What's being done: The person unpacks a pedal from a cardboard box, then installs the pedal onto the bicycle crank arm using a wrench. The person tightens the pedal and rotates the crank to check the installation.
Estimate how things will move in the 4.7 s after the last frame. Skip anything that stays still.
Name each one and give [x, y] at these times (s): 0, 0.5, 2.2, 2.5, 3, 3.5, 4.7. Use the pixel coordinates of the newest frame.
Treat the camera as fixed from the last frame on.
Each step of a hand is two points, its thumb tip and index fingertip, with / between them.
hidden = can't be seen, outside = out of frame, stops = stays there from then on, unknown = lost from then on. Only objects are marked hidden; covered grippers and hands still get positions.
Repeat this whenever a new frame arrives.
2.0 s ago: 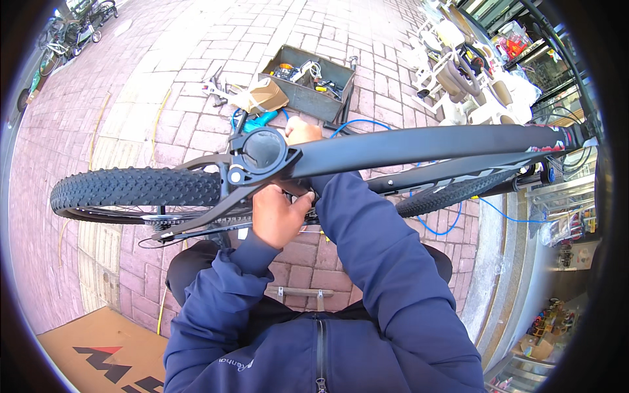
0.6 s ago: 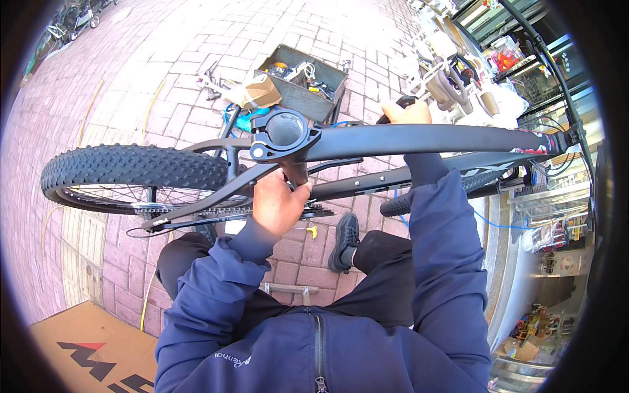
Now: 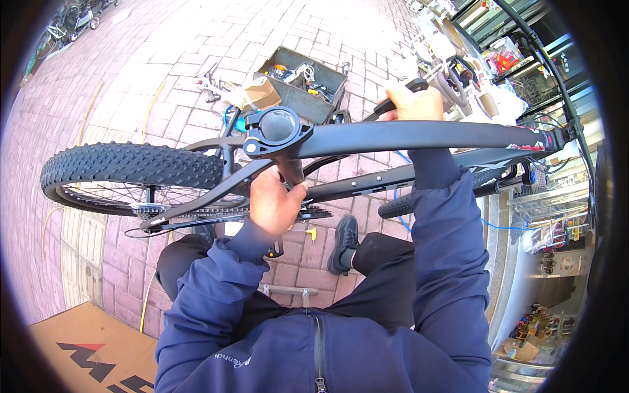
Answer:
black mountain bicycle: [303, 153] [304, 155] [302, 153] [300, 153] [304, 168] [312, 159] [308, 152]
black-handled pedal wrench: [385, 106] [389, 113] [397, 111] [335, 110] [362, 112] [386, 115] [390, 113]
left hand: [302, 187]/[297, 176] [303, 187]/[299, 180] [303, 185]/[297, 176] [302, 189]/[297, 176] [304, 194]/[299, 189] [307, 191]/[300, 185] [305, 188]/[299, 177]
right hand: [388, 90]/[385, 103] [391, 101]/[394, 109] [413, 92]/[405, 95] [347, 93]/[343, 101] [296, 153]/[295, 153] [394, 89]/[396, 103] [390, 104]/[397, 105]

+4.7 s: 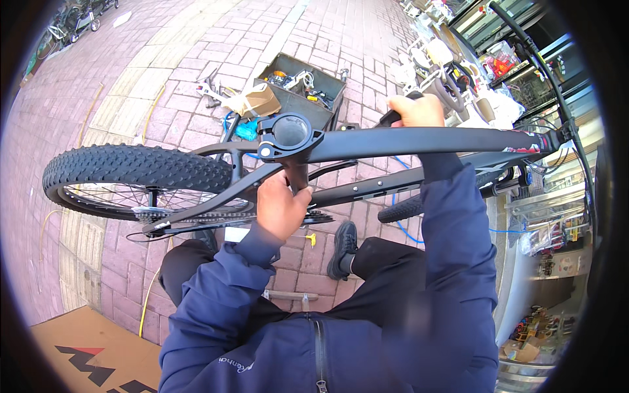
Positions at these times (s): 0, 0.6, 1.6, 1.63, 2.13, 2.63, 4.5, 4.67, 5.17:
black mountain bicycle: [310, 157] [308, 165] [312, 160] [313, 160] [299, 154] [292, 162] [331, 183] [323, 167] [302, 156]
black-handled pedal wrench: [389, 119] hidden [374, 125] [373, 124] [361, 148] [360, 151] hidden hidden hidden
left hand: [306, 192]/[301, 182] [309, 195]/[302, 192] [308, 193]/[304, 188] [308, 193]/[304, 187] [305, 186]/[294, 169] [303, 180]/[289, 168] [271, 239]/[258, 244] [268, 239]/[258, 241] [269, 239]/[262, 235]
right hand: [389, 110]/[395, 111] [283, 156]/[287, 157] [362, 127]/[373, 131] [361, 125]/[372, 130] [362, 124]/[364, 124] [369, 130]/[374, 138] [367, 151]/[369, 149] [349, 149]/[356, 149] [312, 104]/[319, 105]

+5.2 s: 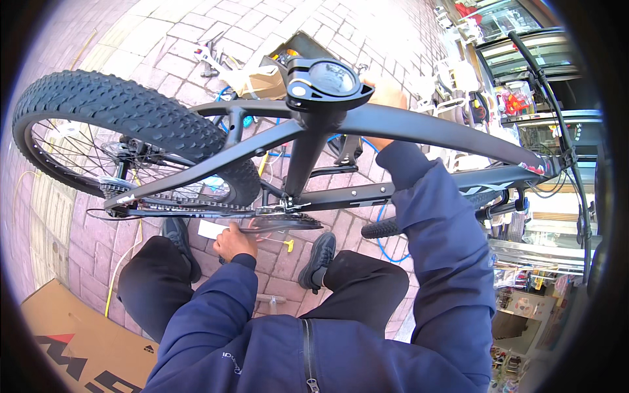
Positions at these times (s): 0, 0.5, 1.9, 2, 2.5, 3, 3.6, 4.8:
black mountain bicycle: [307, 152] [305, 157] [304, 152] [302, 151] [291, 164] [286, 163] [303, 157] [297, 145]
black-handled pedal wrench: hidden hidden hidden hidden hidden hidden [381, 134] [328, 145]
left hand: [243, 234]/[237, 229] [246, 233]/[240, 229] [288, 250]/[274, 239] [287, 252]/[275, 242] [276, 251]/[267, 244] [280, 255]/[271, 246] [299, 252]/[292, 245] [326, 231]/[311, 225]
right hand: [334, 93]/[341, 97] [341, 76]/[346, 77] [449, 74]/[431, 100] [473, 82]/[449, 102] [471, 118]/[459, 114] [424, 116]/[420, 116] [395, 142]/[400, 126] [334, 153]/[339, 148]

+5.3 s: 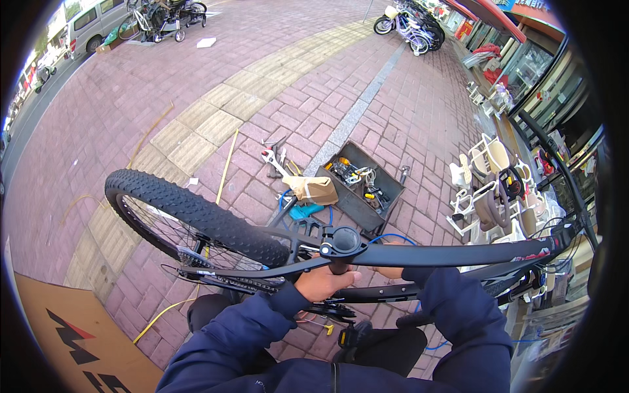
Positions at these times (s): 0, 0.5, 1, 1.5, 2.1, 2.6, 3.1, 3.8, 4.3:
black mountain bicycle: [342, 260] [334, 312] [331, 322] [328, 320] [337, 326] [343, 315] [333, 285] [333, 276] [346, 256]
black-handled pedal wrench: [357, 266] [348, 284] [348, 288] [344, 287] [353, 287] [356, 278] [360, 252] [320, 364] [299, 355]
left hand: [358, 277]/[350, 277] [349, 329]/[350, 313] [346, 336]/[347, 319] [342, 337]/[343, 320] [349, 341]/[353, 322] [357, 332]/[359, 316] [336, 307]/[340, 291] [336, 270]/[343, 242] [343, 268]/[336, 247]
right hand: [374, 266]/[374, 261] [379, 298]/[391, 298] [376, 303]/[386, 304] [372, 305]/[385, 303] [382, 301]/[388, 301] [388, 288]/[393, 289] [383, 295]/[390, 299] [316, 371]/[322, 370] [315, 359]/[321, 352]

